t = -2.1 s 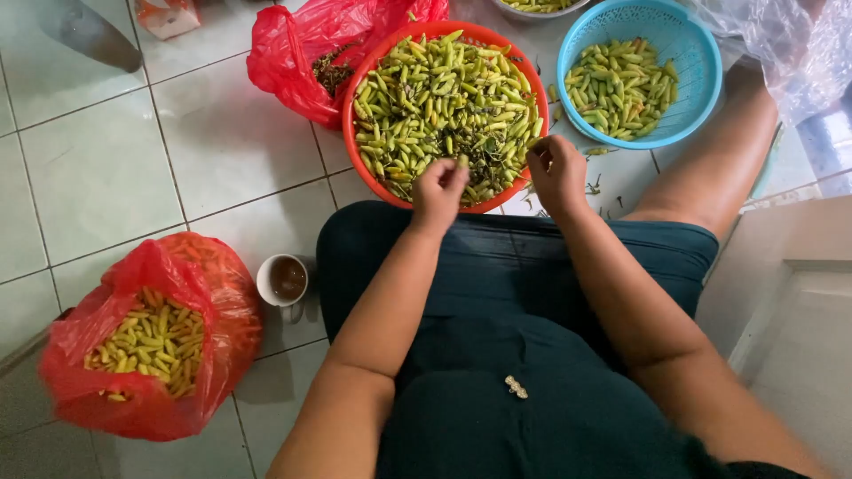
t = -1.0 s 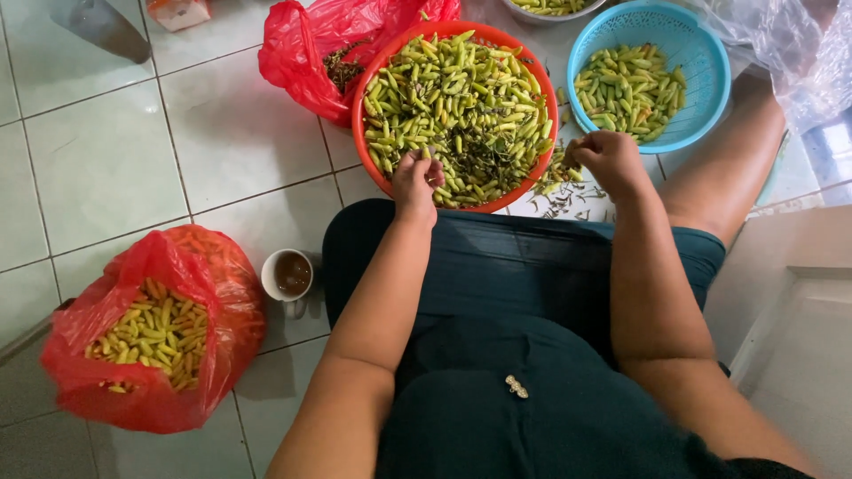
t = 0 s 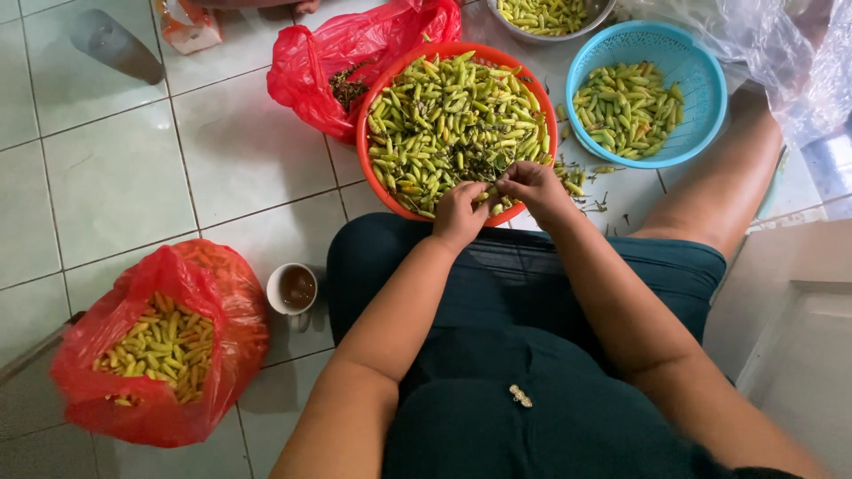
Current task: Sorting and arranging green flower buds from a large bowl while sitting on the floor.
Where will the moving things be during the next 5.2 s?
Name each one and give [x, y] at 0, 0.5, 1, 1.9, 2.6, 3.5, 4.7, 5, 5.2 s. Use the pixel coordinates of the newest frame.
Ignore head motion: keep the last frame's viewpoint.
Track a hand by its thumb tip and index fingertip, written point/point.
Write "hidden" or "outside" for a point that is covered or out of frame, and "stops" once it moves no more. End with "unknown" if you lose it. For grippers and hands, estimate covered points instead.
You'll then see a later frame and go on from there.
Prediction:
handful of green buds: [477, 201] [448, 177] [444, 184] [458, 178] [453, 180] [451, 175] [442, 182] [452, 182] [462, 189]
left hand: [497, 199]/[492, 191] [444, 167]/[457, 170] [445, 163]/[446, 166] [470, 180]/[473, 174] [468, 171]/[468, 178] [462, 166]/[459, 163] [439, 161]/[439, 163] [474, 170]/[465, 172] [479, 186]/[479, 183]
right hand: [492, 187]/[499, 187] [490, 150]/[487, 134] [474, 124]/[476, 121] [471, 170]/[472, 164] [501, 145]/[504, 138] [468, 175]/[472, 161] [477, 165]/[487, 160] [470, 183]/[476, 180] [476, 180]/[475, 171]

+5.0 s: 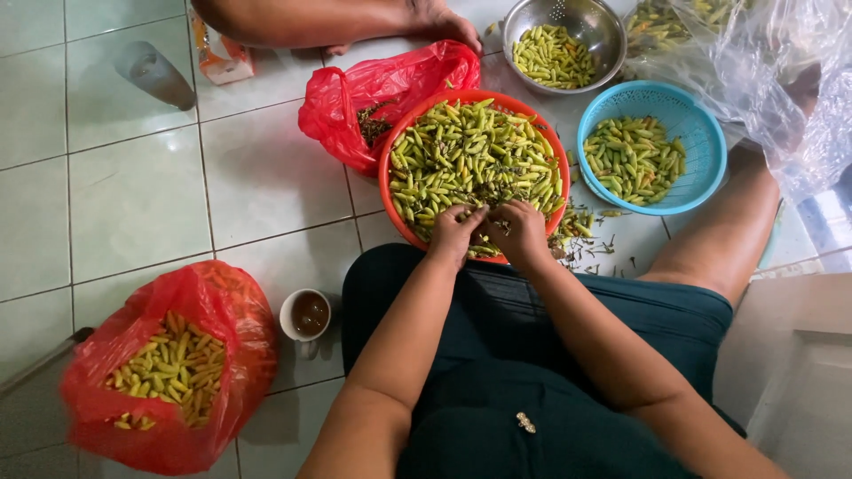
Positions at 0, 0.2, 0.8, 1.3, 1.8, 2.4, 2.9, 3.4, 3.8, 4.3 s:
handful of green buds: [466, 220] [476, 226] [486, 240] [477, 228] [476, 228] [470, 225] [469, 218] [465, 217] [463, 223] [464, 228]
left hand: [488, 210]/[480, 210] [492, 225]/[492, 222] [508, 239]/[503, 240] [486, 211]/[495, 219] [488, 207]/[488, 208] [480, 206]/[477, 208] [469, 200]/[469, 204] [460, 212]/[459, 205] stops
right hand: [484, 222]/[490, 219] [491, 219]/[490, 210] [506, 231]/[510, 228] [530, 189]/[527, 174] [503, 207]/[505, 205] [509, 203]/[516, 202] [523, 176]/[532, 180] [479, 146]/[476, 144] [505, 157]/[507, 149] [516, 164]/[524, 158]

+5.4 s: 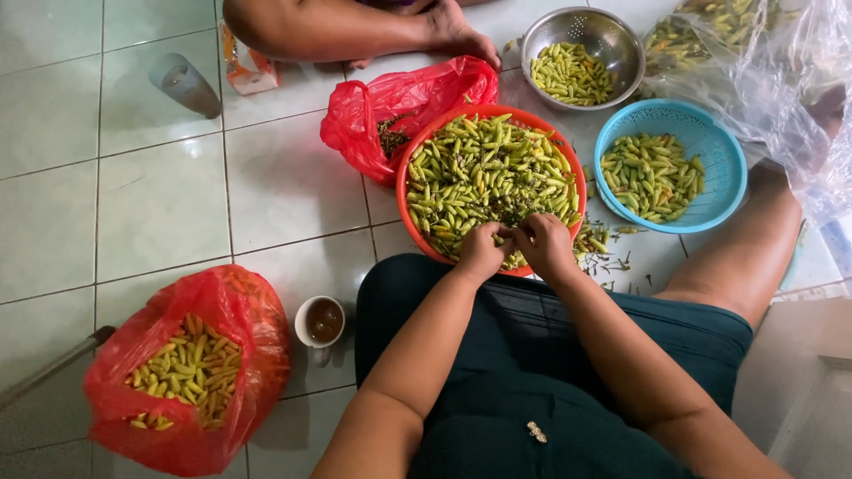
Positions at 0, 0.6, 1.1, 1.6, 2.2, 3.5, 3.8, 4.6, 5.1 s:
handful of green buds: [498, 242] [488, 236] [486, 236] [476, 232] [493, 233] [485, 229] [486, 226] [489, 240] [487, 232]
left hand: [516, 242]/[511, 236] [502, 230]/[498, 229] [501, 235]/[497, 234] [483, 215]/[483, 208] [516, 229]/[510, 226] [506, 223]/[499, 221] [509, 221]/[503, 220] [501, 223]/[504, 214] [508, 225]/[503, 219]
right hand: [513, 230]/[522, 231] [500, 227]/[507, 224] [519, 192]/[522, 199] [514, 177]/[522, 173] [522, 239]/[529, 239] [515, 231]/[516, 224] [513, 223]/[519, 226] [543, 184]/[548, 176] [508, 229]/[512, 213]

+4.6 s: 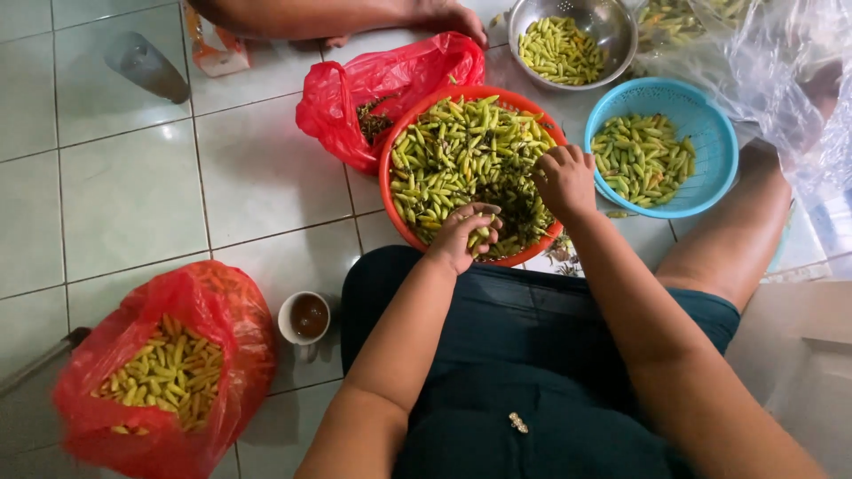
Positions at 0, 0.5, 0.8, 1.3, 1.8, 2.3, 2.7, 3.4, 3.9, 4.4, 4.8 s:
left hand: [491, 216]/[494, 207] [499, 218]/[494, 212] [500, 223]/[494, 213] [486, 214]/[483, 207] [480, 214]/[476, 210] [508, 233]/[500, 227] [496, 218]/[494, 218] [495, 211]/[495, 208] [494, 212]/[489, 212] [480, 204]/[473, 207] [486, 210]/[488, 207]
right hand: [534, 175]/[539, 166] [498, 223]/[502, 206] [514, 221]/[517, 217] [532, 195]/[537, 172] [535, 171]/[541, 163] [508, 218]/[513, 222] [534, 193]/[537, 158] [526, 203]/[524, 192] [506, 221]/[510, 214] [537, 189]/[540, 180] [531, 180]/[534, 177]

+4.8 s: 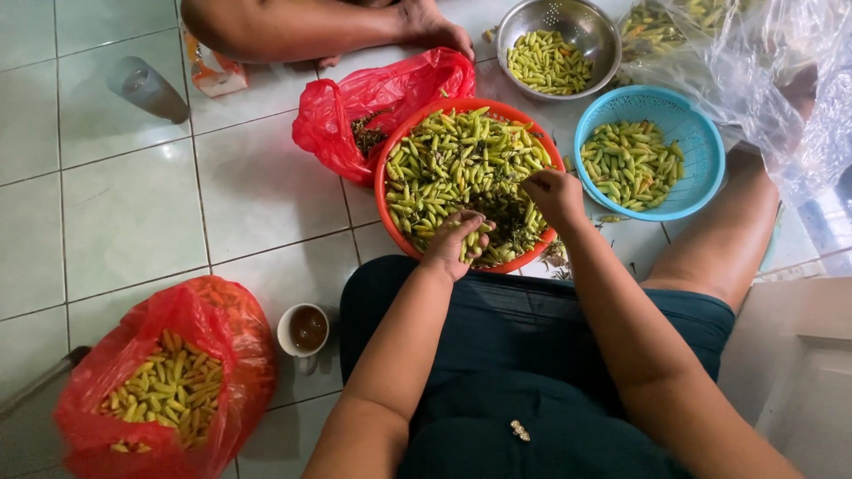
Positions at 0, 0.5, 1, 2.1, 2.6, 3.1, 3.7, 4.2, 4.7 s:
handful of green buds: [471, 241] [472, 242] [471, 240] [469, 239] [469, 239] [468, 237] [485, 248] [482, 257] [466, 239]
left hand: [478, 219]/[480, 216] [486, 219]/[485, 213] [478, 221]/[478, 214] [477, 220]/[478, 213] [477, 219]/[478, 214] [484, 219]/[480, 212] [510, 254]/[504, 240] [506, 254]/[501, 248] [471, 217]/[478, 217]
right hand: [522, 187]/[525, 184] [512, 196]/[518, 174] [508, 193]/[511, 185] [515, 207]/[526, 204] [530, 194]/[531, 180] [502, 204]/[504, 194] [499, 232]/[495, 227] [498, 239]/[503, 234] [535, 191]/[532, 183]

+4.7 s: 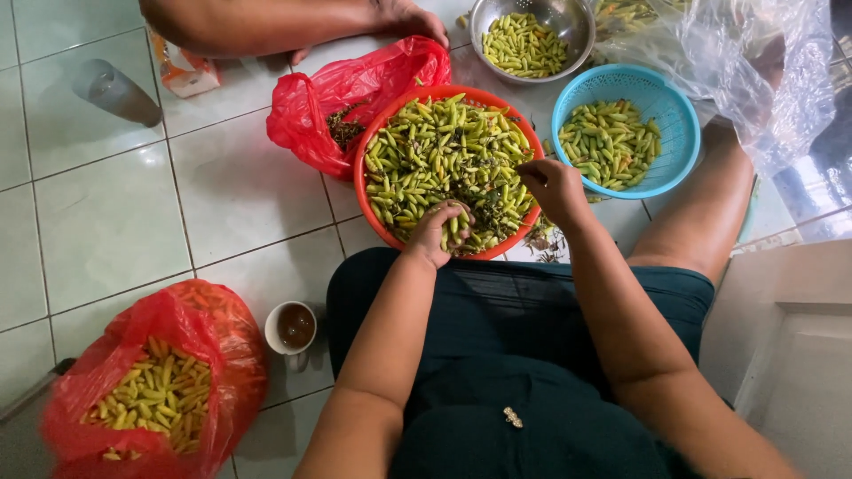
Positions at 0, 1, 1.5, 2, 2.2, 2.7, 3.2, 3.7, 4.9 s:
small handful of green buds: hidden hidden hidden [440, 210] [445, 212] [438, 209] [411, 211] [418, 226] [413, 223]
left hand: [459, 207]/[465, 207] [483, 101]/[484, 102] [380, 199]/[386, 198] [458, 205]/[453, 203] [445, 208]/[443, 206] [448, 208]/[443, 207] [409, 198]/[409, 195] [416, 198]/[423, 205] [417, 205]/[419, 188]
right hand: [521, 177]/[518, 170] [633, 157]/[631, 156] [440, 216]/[435, 214] [453, 207]/[453, 206] [458, 216]/[458, 205] [465, 212]/[469, 211] [453, 225]/[454, 224] [460, 236]/[461, 231] [447, 240]/[454, 230]

